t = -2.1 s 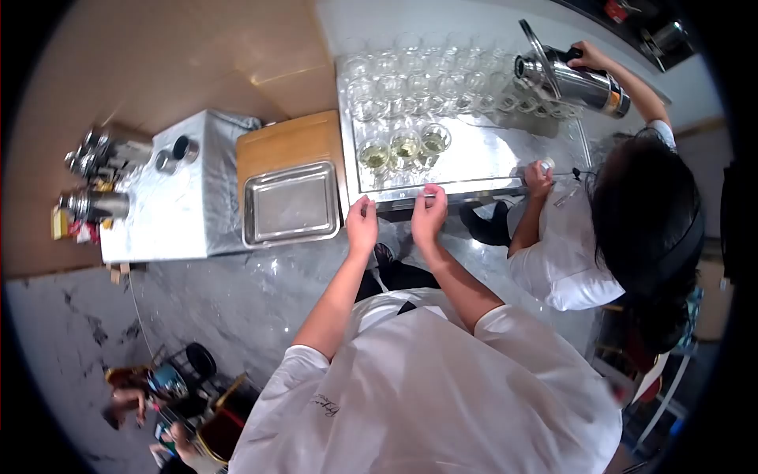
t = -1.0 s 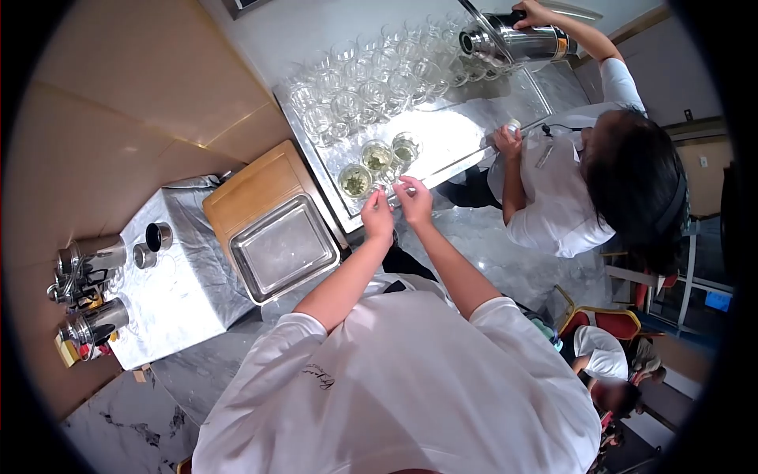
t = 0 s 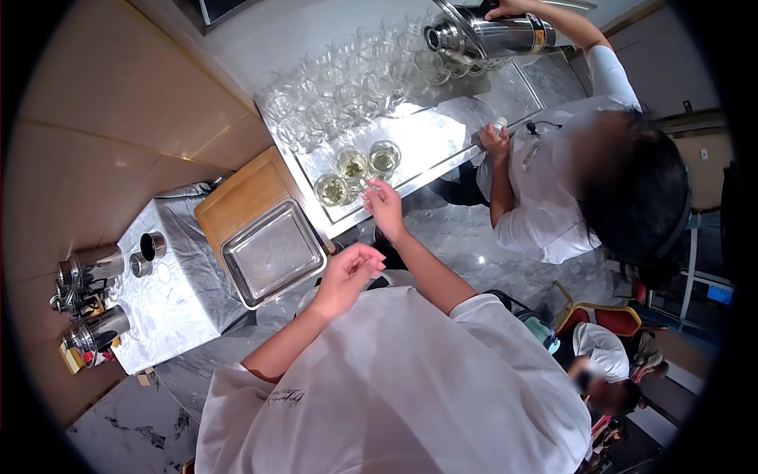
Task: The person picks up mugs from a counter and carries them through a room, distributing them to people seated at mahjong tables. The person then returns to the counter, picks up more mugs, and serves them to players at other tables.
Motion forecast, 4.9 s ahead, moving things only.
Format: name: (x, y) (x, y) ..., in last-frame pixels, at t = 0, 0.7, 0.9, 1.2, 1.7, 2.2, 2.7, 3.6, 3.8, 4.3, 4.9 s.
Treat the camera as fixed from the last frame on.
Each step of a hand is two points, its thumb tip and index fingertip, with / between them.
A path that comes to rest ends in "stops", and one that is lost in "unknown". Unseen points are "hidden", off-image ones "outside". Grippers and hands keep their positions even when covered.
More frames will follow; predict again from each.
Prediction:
left hand: (373, 259)/(380, 257) (361, 423)/(437, 368) (393, 366)/(443, 306) (395, 365)/(425, 295) (345, 390)/(371, 325) (424, 456)/(425, 460) (370, 383)/(380, 386) (604, 332)/(600, 336) (615, 292)/(613, 297) (636, 238)/(632, 240) (629, 184)/(629, 185)
right hand: (368, 190)/(366, 182) (400, 225)/(398, 221) (411, 251)/(408, 247) (416, 264)/(414, 261) (416, 261)/(412, 259) (413, 259)/(409, 256) (427, 291)/(422, 292) (553, 301)/(552, 296) (575, 283)/(569, 281) (627, 215)/(624, 214) (594, 85)/(591, 86)

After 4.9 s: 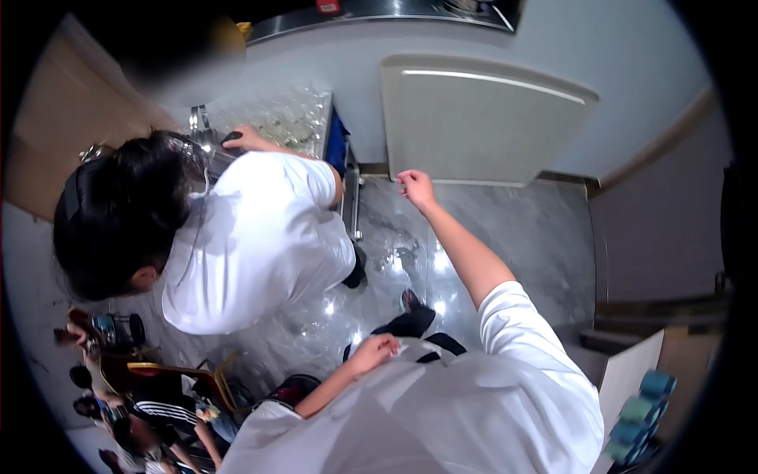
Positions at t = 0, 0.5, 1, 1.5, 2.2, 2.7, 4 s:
glass mug of green tea: hidden (302, 131) (311, 149) (322, 315) (168, 335) (159, 228) (182, 184)
left hand: (394, 344)/(397, 347) (424, 354)/(429, 354) (443, 348)/(448, 346) (372, 399)/(374, 395) (207, 373)/(208, 368) (154, 257)/(158, 256) (171, 190)/(176, 190)
right hand: (403, 174)/(398, 176) (306, 132)/(312, 136) (325, 151)/(330, 159) (339, 311)/(347, 317) (181, 344)/(185, 349) (162, 244)/(163, 247) (174, 195)/(179, 195)

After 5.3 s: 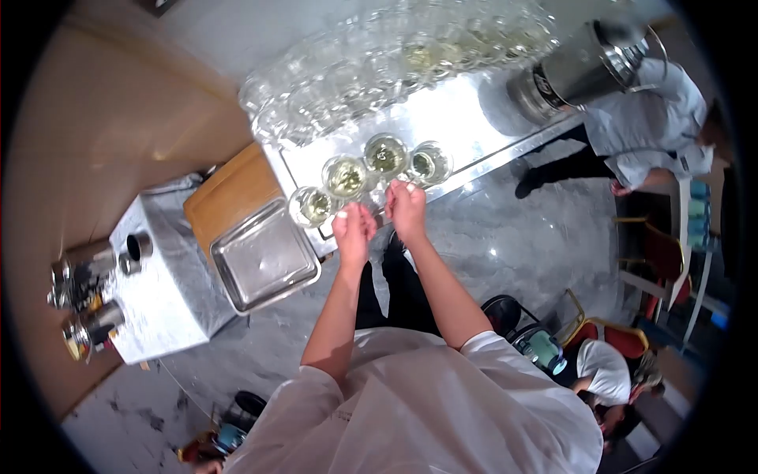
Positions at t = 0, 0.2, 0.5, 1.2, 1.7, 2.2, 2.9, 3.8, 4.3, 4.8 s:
glass mug of green tea: (311, 206) (309, 207) (313, 203) (587, 232) (661, 273) (682, 287) (677, 328) (635, 402) (609, 432) (590, 451)
glass mug of green tea: (345, 178) (348, 187) (359, 193) (586, 259) (651, 292) (674, 299) (672, 333) (632, 403) (606, 433) (586, 451)
glass mug of green tea: (385, 155) (389, 159) (427, 174) (615, 286) (660, 316) (678, 327) (672, 353) (631, 423) (604, 449) (581, 466)
glass mug of green tea: (428, 164) (431, 169) (473, 190) (621, 307) (657, 337) (674, 344) (669, 365) (629, 430) (603, 455) (578, 472)
left hand: (352, 203)/(363, 214) (350, 211)/(357, 223) (353, 219)/(357, 232) (586, 270)/(575, 282) (653, 289)/(650, 290) (677, 293)/(677, 291) (676, 327)/(677, 322) (636, 399)/(639, 395) (610, 430)/(613, 427) (590, 449)/(593, 447)
right hand: (394, 180)/(390, 198) (398, 186)/(394, 202) (433, 203)/(427, 226) (608, 307)/(600, 319) (655, 328)/(650, 332) (676, 332)/(674, 332) (671, 356)/(671, 354) (631, 424)/(633, 420) (607, 449)/(609, 446) (583, 466)/(585, 464)

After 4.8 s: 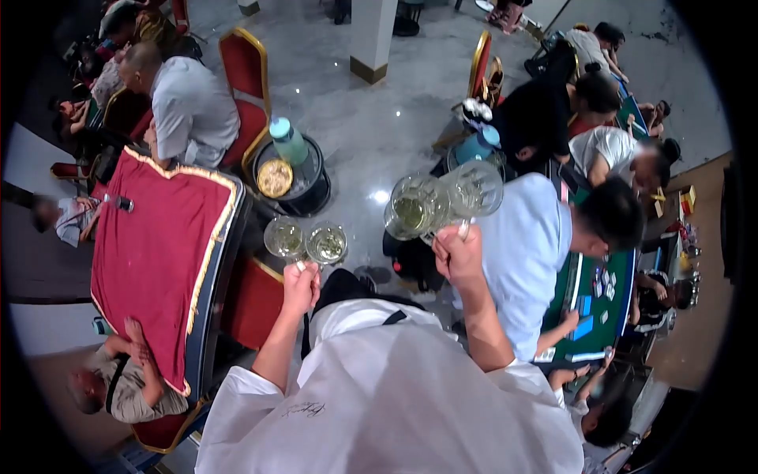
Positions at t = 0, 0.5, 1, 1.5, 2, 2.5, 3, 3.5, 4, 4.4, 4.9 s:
glass mug of green tea: (285, 238) (281, 112) (293, 39) outside outside outside outside outside outside outside outside
glass mug of green tea: (327, 244) (315, 120) (320, 37) outside outside outside outside outside outside outside outside
glass mug of green tea: (416, 206) (387, 87) (377, 23) outside outside outside outside outside outside outside outside
glass mug of green tea: (469, 191) (426, 75) (402, 11) outside outside outside outside outside outside outside outside
left hand: (313, 263)/(314, 282) (301, 128)/(300, 143) (311, 47)/(310, 53) outside outside outside outside outside outside outside outside
right hand: (439, 230)/(451, 257) (404, 96)/(410, 111) (392, 24)/(396, 29) outside outside outside outside outside outside outside outside

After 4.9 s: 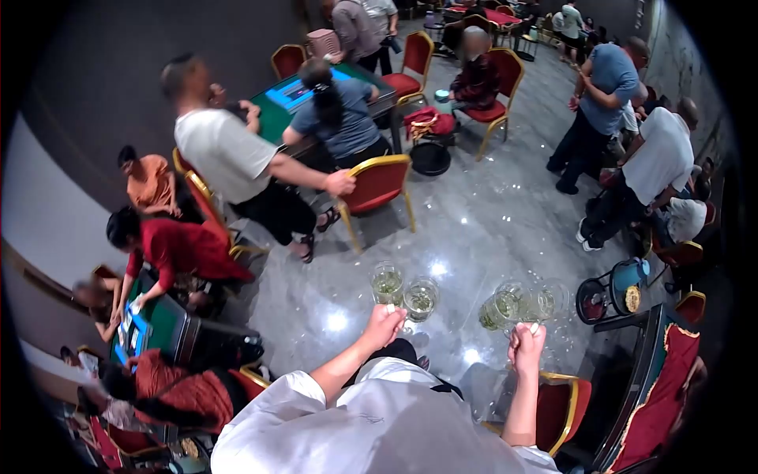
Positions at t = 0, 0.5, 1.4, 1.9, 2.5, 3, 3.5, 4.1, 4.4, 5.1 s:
glass mug of green tea: (387, 284) (493, 145) (531, 71) (531, 52) (536, 38) (528, 32) (509, 21) (462, 13) (439, 7) outside
glass mug of green tea: (420, 297) (516, 159) (542, 78) (541, 57) (545, 43) (536, 37) (517, 25) (470, 13) (446, 8) (407, 1)
glass mug of green tea: (503, 307) (560, 170) (564, 62) (556, 40) (564, 37) (557, 33) (536, 23) (476, 8) (448, 2) outside
glass mug of green tea: (545, 301) (585, 168) (576, 59) (566, 37) (573, 37) (566, 33) (541, 21) (480, 4) outside outside
left hand: (404, 310)/(398, 326) (505, 163)/(500, 173) (538, 79)/(538, 82) (538, 58)/(537, 60) (541, 43)/(541, 46) (533, 37)/(534, 38) (516, 25)/(518, 27) (470, 15)/(472, 15) (446, 9)/(448, 9) (405, 1)/(406, 1)
right hand: (521, 322)/(520, 344) (573, 179)/(576, 192) (572, 64)/(575, 69) (563, 41)/(564, 45) (568, 40)/(569, 41) (561, 35)/(563, 36) (540, 25)/(543, 26) (481, 8)/(485, 9) (453, 2)/(456, 3) outside

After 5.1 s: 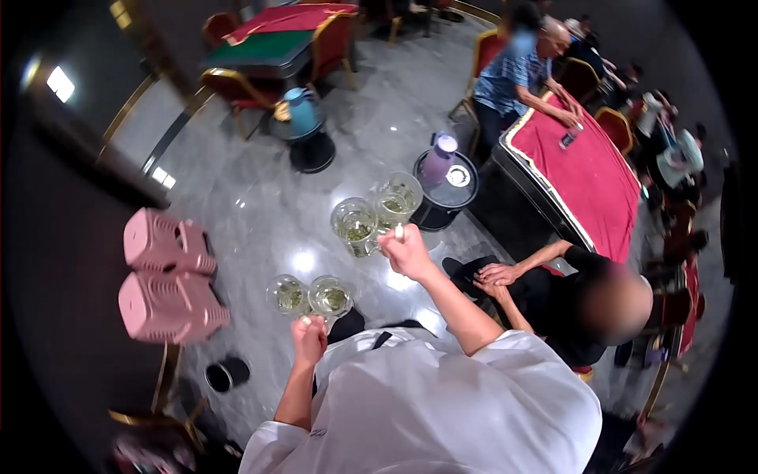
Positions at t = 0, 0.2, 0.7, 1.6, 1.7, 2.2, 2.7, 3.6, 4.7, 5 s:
glass mug of green tea: (288, 295) (278, 188) (322, 42) outside outside outside outside (499, 17) stops
glass mug of green tea: (330, 296) (313, 196) (343, 49) outside outside outside (499, 3) (502, 24) stops
glass mug of green tea: (356, 225) (351, 129) (384, 27) outside outside (499, 4) (519, 28) (520, 50) stops
glass mug of green tea: (398, 198) (388, 110) (407, 21) outside outside (508, 7) (528, 30) (528, 51) stops
left hand: (319, 319)/(320, 335) (299, 211)/(298, 222) (332, 53)/(329, 57) outside outside outside outside/(494, 1) (501, 19)/(500, 21) stops
right hand: (380, 239)/(392, 256) (369, 137)/(376, 153) (391, 28)/(393, 35) outside outside (500, 5)/(498, 6) (520, 29)/(520, 29) (523, 52)/(524, 53) (524, 49)/(525, 51) (521, 54)/(520, 56)

